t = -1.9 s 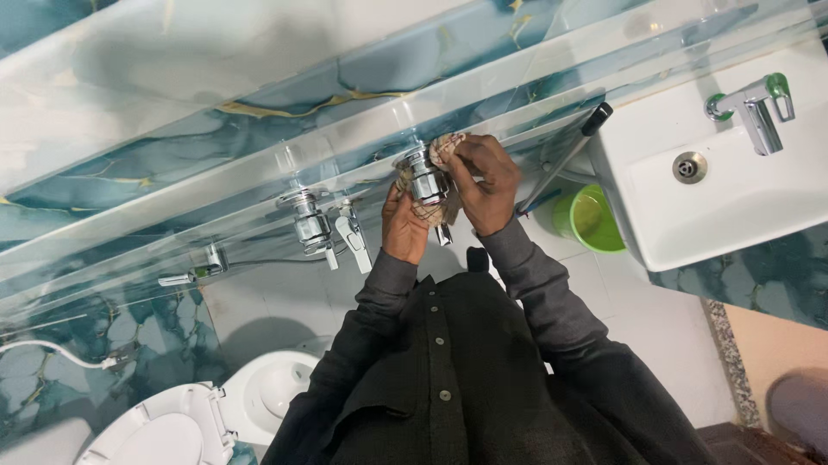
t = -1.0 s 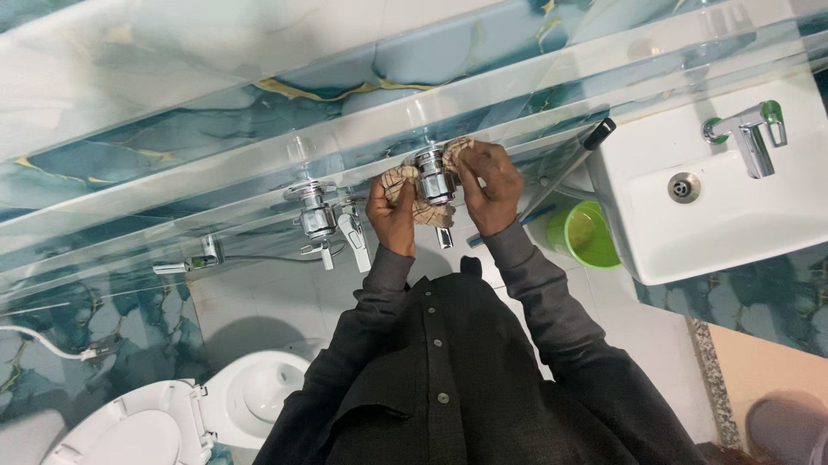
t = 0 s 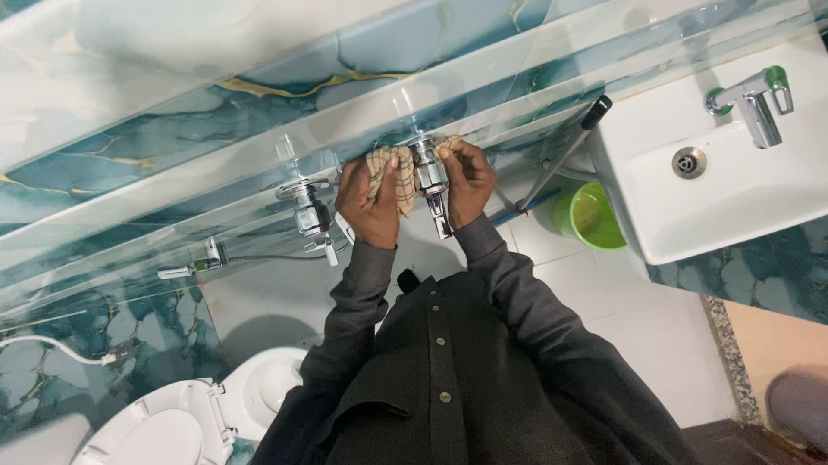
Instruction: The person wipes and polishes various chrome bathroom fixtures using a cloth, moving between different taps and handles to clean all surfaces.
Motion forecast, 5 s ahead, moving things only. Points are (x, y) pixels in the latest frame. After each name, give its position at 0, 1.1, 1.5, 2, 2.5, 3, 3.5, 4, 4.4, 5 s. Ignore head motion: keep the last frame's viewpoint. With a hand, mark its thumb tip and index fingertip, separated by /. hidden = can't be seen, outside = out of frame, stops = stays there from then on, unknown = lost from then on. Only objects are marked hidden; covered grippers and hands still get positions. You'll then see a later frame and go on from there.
beige checked cloth: (395, 172) (372, 254) (320, 238) (307, 223) (309, 213) (284, 240) (303, 218) (304, 212) (299, 233) (293, 226)
left hand: (396, 164)/(386, 154) (352, 246)/(351, 237) (291, 224)/(288, 214) (312, 222)/(306, 215) (302, 218)/(286, 212) (285, 228)/(274, 222) (309, 214)/(292, 205) (312, 213)/(294, 210) (299, 215)/(288, 210) (297, 206)/(281, 203)
right hand: (443, 157)/(448, 149) (416, 212)/(417, 203) (354, 197)/(359, 189) (304, 228)/(291, 217) (332, 206)/(334, 198) (329, 218)/(303, 207) (342, 213)/(327, 204) (334, 210)/(318, 200) (339, 202)/(338, 193) (334, 198)/(334, 190)

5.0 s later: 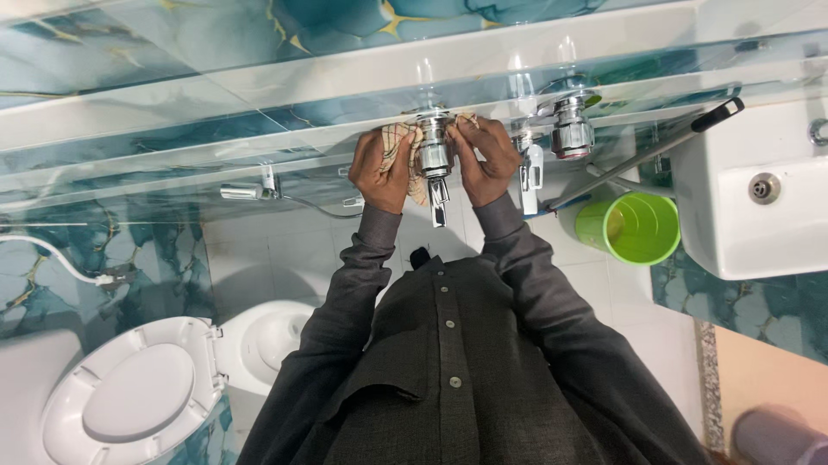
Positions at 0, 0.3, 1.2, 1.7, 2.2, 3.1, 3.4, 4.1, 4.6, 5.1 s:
beige checked cloth: (402, 152) (414, 143) (408, 149) (407, 174) (411, 167) (391, 160) (375, 149) (400, 195) (368, 174) (375, 166)
left hand: (408, 132)/(395, 124) (419, 142)/(406, 134) (421, 137)/(405, 132) (402, 152)/(394, 146) (416, 156)/(408, 148) (400, 166)/(392, 150) (399, 167)/(399, 144) (375, 167)/(380, 163) (391, 184)/(364, 162) (403, 184)/(381, 164)
right hand: (454, 129)/(461, 118) (441, 144)/(437, 132) (450, 135)/(458, 123) (440, 157)/(422, 128) (467, 155)/(454, 138) (440, 173)/(423, 157) (404, 186)/(403, 187) (442, 160)/(440, 146) (401, 183)/(368, 153) (411, 171)/(396, 151)

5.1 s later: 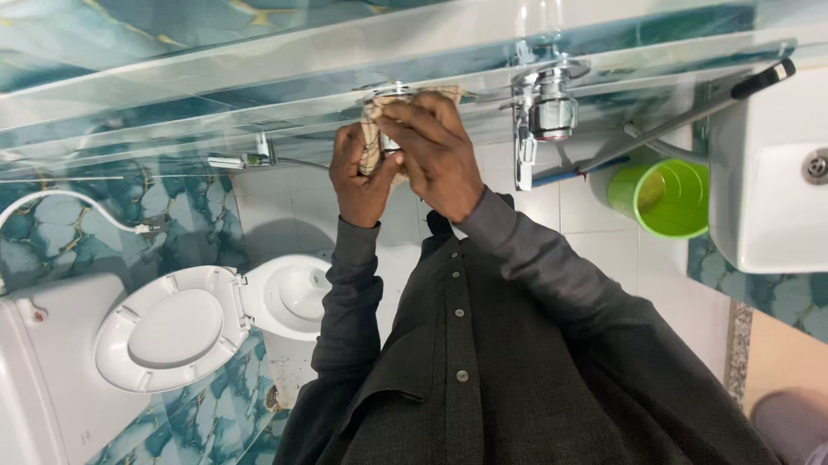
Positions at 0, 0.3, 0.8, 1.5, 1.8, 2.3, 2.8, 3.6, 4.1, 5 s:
beige checked cloth: (374, 133) (382, 141) (365, 147) (377, 128) (376, 132) (389, 132) (379, 124) (401, 121) (389, 146) (398, 140)
left hand: (406, 154)/(383, 129) (409, 152)/(384, 124) (324, 151)/(338, 119) (368, 139)/(358, 124) (375, 137)/(365, 123) (386, 140)/(379, 131) (378, 133)/(363, 125) (400, 135)/(391, 124) (384, 136)/(377, 126) (413, 180)/(426, 147)
right hand: (414, 141)/(397, 119) (432, 136)/(419, 117) (402, 136)/(379, 107) (419, 124)/(400, 104) (427, 124)/(412, 105) (418, 139)/(403, 115) (416, 130)/(404, 107) (427, 134)/(423, 113) (420, 127)/(428, 117) (443, 151)/(444, 135)

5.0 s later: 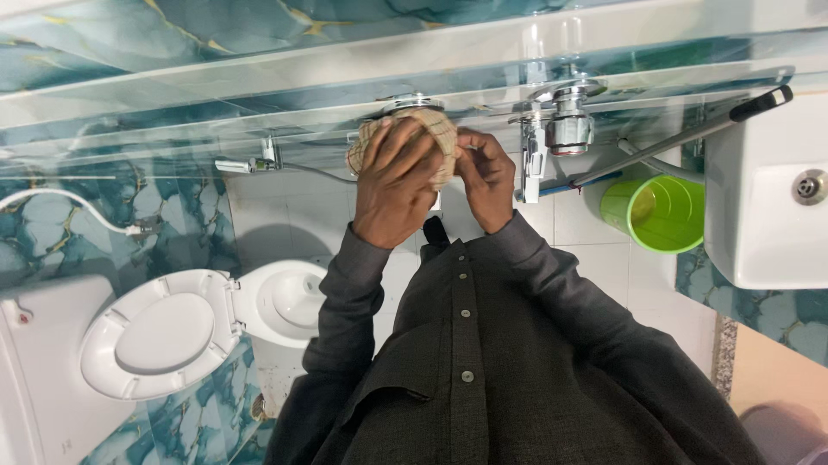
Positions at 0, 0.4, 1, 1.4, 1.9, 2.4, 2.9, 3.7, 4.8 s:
beige checked cloth: (411, 139) (421, 140) (408, 138) (420, 140) (420, 135) (428, 149) (426, 147) (417, 161) (471, 154)
left hand: (425, 179)/(439, 147) (446, 163)/(443, 137) (423, 159)/(411, 130) (431, 162)/(439, 141) (445, 173)/(446, 148) (441, 185)/(448, 154) (404, 126)/(403, 126) (394, 139)/(406, 142) (466, 116)/(490, 111)
right hand: (454, 152)/(456, 136) (469, 166)/(459, 168) (500, 188)/(496, 182) (483, 132)/(492, 117) (500, 111)/(515, 105) (502, 99)/(512, 95) (498, 100)/(513, 104) (501, 106)/(514, 97) (506, 100)/(516, 96)

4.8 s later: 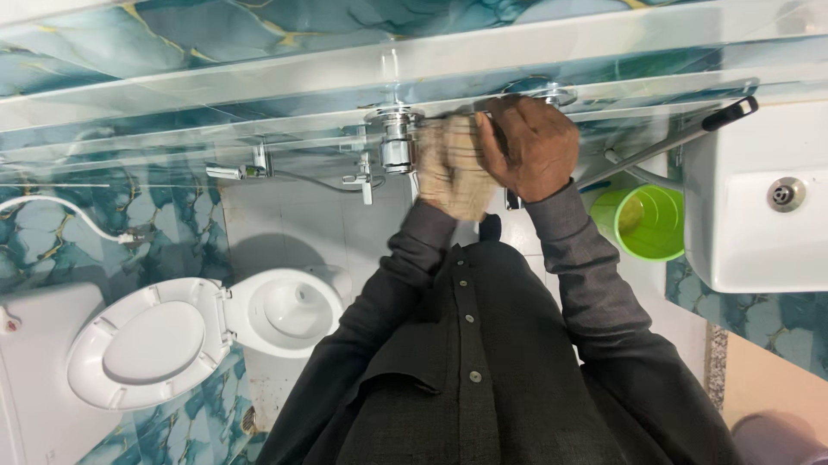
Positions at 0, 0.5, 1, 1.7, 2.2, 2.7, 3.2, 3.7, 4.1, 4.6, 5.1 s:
beige checked cloth: (455, 165) (419, 247) (388, 167) (397, 158) (382, 143) (367, 131) (345, 222) (411, 179) (428, 155) (415, 151) (421, 152)
left hand: (450, 130)/(473, 125) (341, 209)/(361, 188) (397, 202)/(392, 160) (409, 191)/(414, 160) (413, 185)/(413, 160) (432, 159)/(427, 132) (360, 241)/(351, 208) (423, 202)/(405, 168) (424, 155)/(391, 131) (390, 149)/(387, 126) (384, 130)/(388, 117)
right hand: (483, 117)/(493, 113) (489, 115)/(495, 112) (477, 126)/(486, 121) (487, 118)/(495, 118) (484, 115)/(487, 115) (489, 105)/(495, 106) (481, 106)/(483, 102) (500, 112)/(503, 110) (498, 114)/(504, 113) (499, 109)/(505, 104) (491, 109)/(496, 107)

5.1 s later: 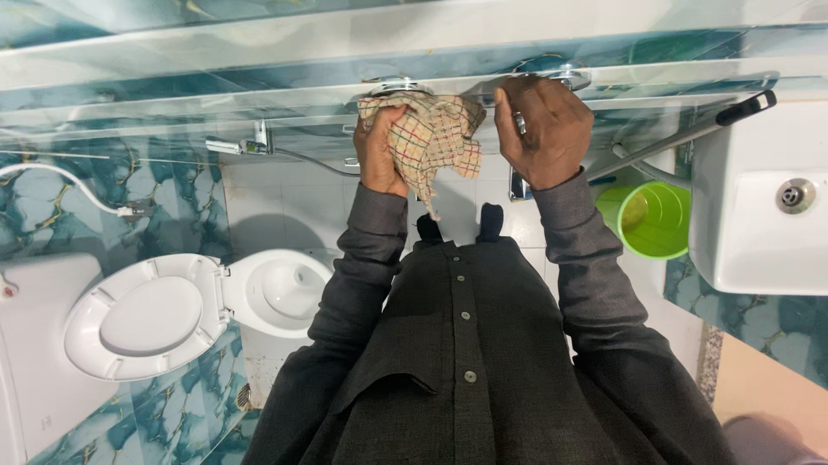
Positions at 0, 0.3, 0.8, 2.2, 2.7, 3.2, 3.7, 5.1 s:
beige checked cloth: (427, 136) (423, 137) (431, 138) (419, 132) (422, 139) (418, 145) (406, 161) (427, 143)
left hand: (390, 110)/(394, 97) (388, 129)/(397, 109) (388, 111)/(398, 98) (430, 145)/(414, 119) (426, 136)/(398, 118) (425, 142)/(395, 128) (403, 163)/(392, 138) (437, 157)/(405, 128)

